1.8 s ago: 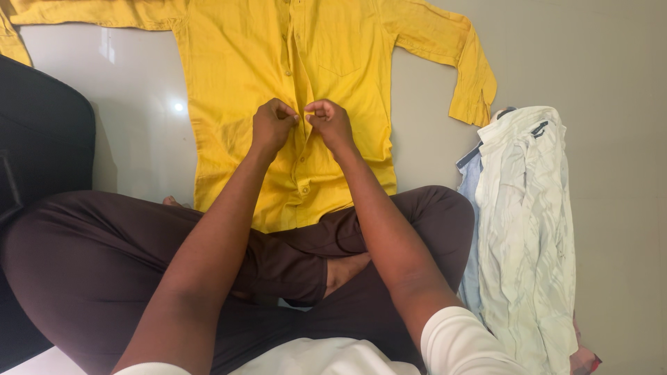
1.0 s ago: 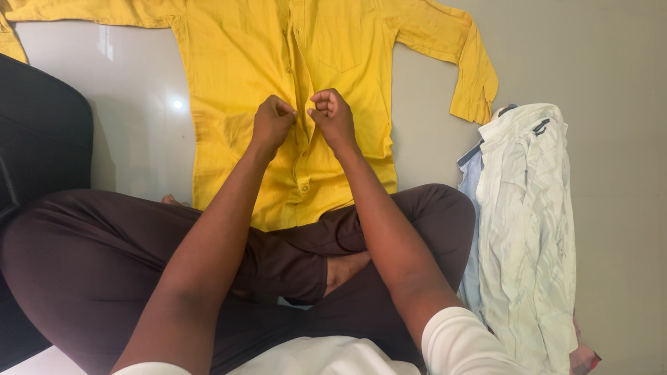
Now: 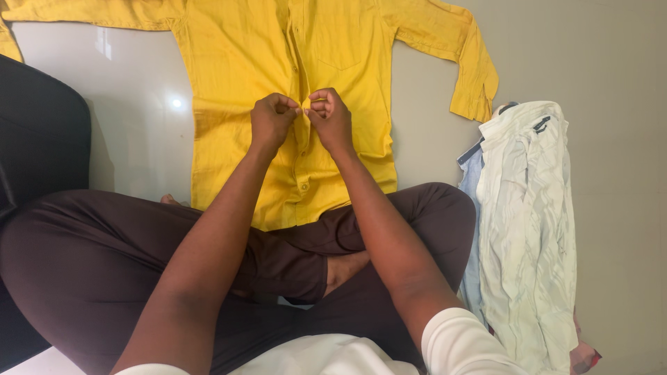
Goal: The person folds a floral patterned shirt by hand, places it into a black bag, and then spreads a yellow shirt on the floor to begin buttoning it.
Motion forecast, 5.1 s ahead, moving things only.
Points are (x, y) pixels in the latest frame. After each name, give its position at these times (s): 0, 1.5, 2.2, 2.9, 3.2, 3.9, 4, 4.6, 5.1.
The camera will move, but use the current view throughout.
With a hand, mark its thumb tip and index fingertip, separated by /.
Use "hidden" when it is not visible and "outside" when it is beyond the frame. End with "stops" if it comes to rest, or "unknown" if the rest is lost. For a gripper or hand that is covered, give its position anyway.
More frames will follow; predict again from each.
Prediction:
yellow long-sleeved shirt: (294, 85) (293, 86) (294, 100) (295, 106) (297, 106) (297, 111) stops
left hand: (296, 110)/(293, 108) (295, 108)/(290, 107) (296, 152)/(268, 130) (289, 117)/(288, 118) (288, 113)/(288, 112) (295, 109)/(293, 109) (294, 109)/(292, 109) (294, 107)/(292, 106) (297, 107)/(295, 104)
right hand: (306, 110)/(313, 99) (302, 113)/(303, 107) (309, 157)/(335, 112) (303, 124)/(306, 109) (314, 110)/(314, 101) (306, 110)/(304, 106) (309, 108)/(307, 103) (307, 117)/(302, 107) (306, 110)/(309, 99)

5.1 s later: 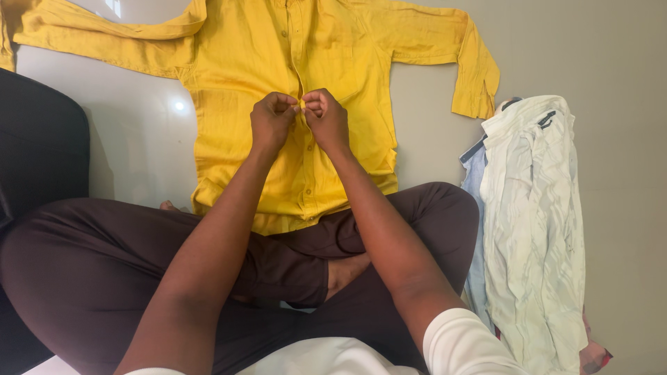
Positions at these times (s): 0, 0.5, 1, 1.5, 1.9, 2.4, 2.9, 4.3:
yellow long-sleeved shirt: (298, 112) (298, 113) (297, 113) (295, 114) (297, 114) (293, 128) (289, 132) (295, 131)
left hand: (295, 106)/(293, 103) (295, 109)/(294, 107) (294, 105)/(293, 106) (293, 105)/(289, 106) (289, 110)/(285, 110) (279, 120)/(272, 121) (279, 109)/(278, 107) (289, 96)/(286, 96)
right hand: (305, 109)/(307, 98) (304, 108)/(308, 99) (303, 108)/(304, 99) (300, 111)/(300, 103) (302, 117)/(307, 103) (309, 137)/(321, 127) (296, 112)/(296, 95) (293, 99)/(293, 98)

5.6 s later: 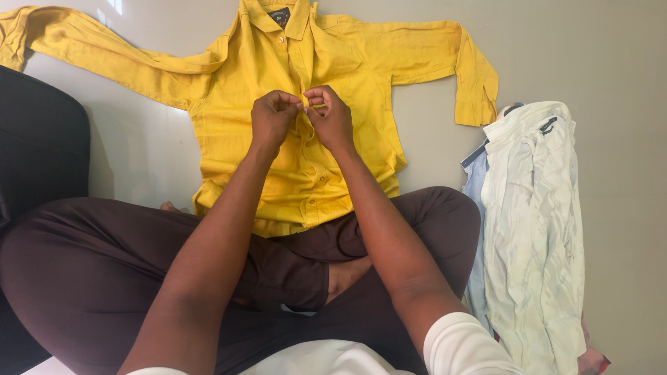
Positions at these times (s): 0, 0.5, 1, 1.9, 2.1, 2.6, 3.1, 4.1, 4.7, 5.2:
yellow long-sleeved shirt: (302, 140) (301, 139) (302, 139) (299, 152) stops
left hand: (298, 105)/(297, 103) (296, 103)/(296, 103) (297, 103)/(293, 103) (296, 147)/(282, 144) (288, 116)/(281, 116) (289, 120)/(287, 118) (293, 106)/(290, 104) (299, 104)/(294, 103) stops
right hand: (305, 108)/(309, 95) (304, 107)/(306, 93) (303, 108)/(304, 101) (323, 160)/(339, 125) (319, 131)/(324, 120) (307, 126)/(312, 111) (315, 104)/(322, 93) (308, 102)/(312, 94) stops

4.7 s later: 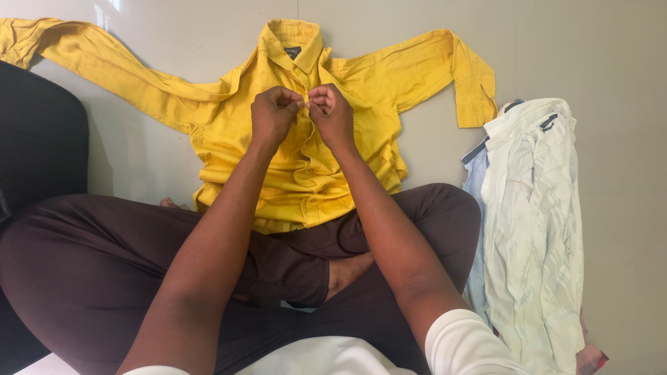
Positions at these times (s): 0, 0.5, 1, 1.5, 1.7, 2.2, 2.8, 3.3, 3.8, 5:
yellow long-sleeved shirt: (301, 149) (299, 150) (300, 150) (304, 150) (304, 147) (298, 129) (273, 72) (312, 91) (294, 83) (325, 74)
left hand: (298, 103)/(297, 100) (297, 103)/(296, 100) (298, 102)/(295, 103) (299, 103)/(294, 99) (293, 109)/(298, 103) (277, 90)/(253, 58) (222, 4)/outside (228, 136)/(217, 78) (180, 96)/(159, 76) (244, 144)/(224, 83)
right hand: (307, 105)/(312, 94) (307, 104)/(309, 93) (304, 107)/(309, 101) (305, 110)/(304, 102) (326, 103)/(326, 92) (394, 133)/(407, 123) (372, 83)/(370, 63) (371, 169)/(374, 130) (382, 143)/(388, 123) (373, 141)/(384, 109)

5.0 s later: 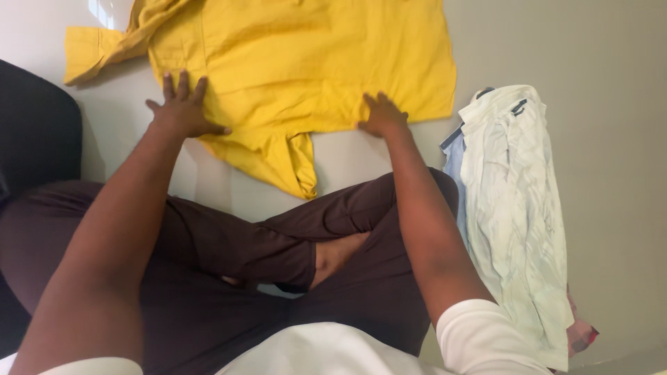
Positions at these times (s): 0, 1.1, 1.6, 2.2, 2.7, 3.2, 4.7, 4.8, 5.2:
yellow long-sleeved shirt: (302, 63) (291, 95) (277, 103) (279, 103) (281, 88) (270, 75) (278, 79) (281, 76) (290, 75)
left hand: (225, 137)/(202, 77) (198, 139)/(182, 61) (202, 131)/(177, 56) (102, 24)/(79, 15) (175, 35)/outside (159, 20)/outside unknown
right hand: (356, 128)/(366, 96) (429, 12)/outside (340, 110)/(336, 89) (314, 159)/(318, 141) (314, 153)/(318, 137) (360, 62)/(376, 38) (392, 38)/(405, 15) (390, 37)/(404, 15) (296, 121)/(299, 87)

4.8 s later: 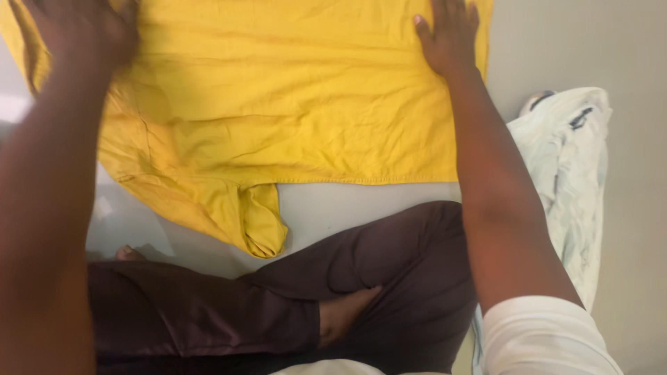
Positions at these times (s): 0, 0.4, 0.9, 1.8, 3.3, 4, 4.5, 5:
yellow long-sleeved shirt: (287, 57) (299, 66) (302, 76) (281, 93) (291, 99) (294, 93) (275, 95) (278, 80)
right hand: (418, 20)/outside (303, 117)/(308, 77) (495, 111)/(504, 101) (383, 157)/(382, 141) (445, 163)/(435, 162) (461, 115)/(469, 106) (276, 224)/(262, 214) (410, 105)/(391, 86)

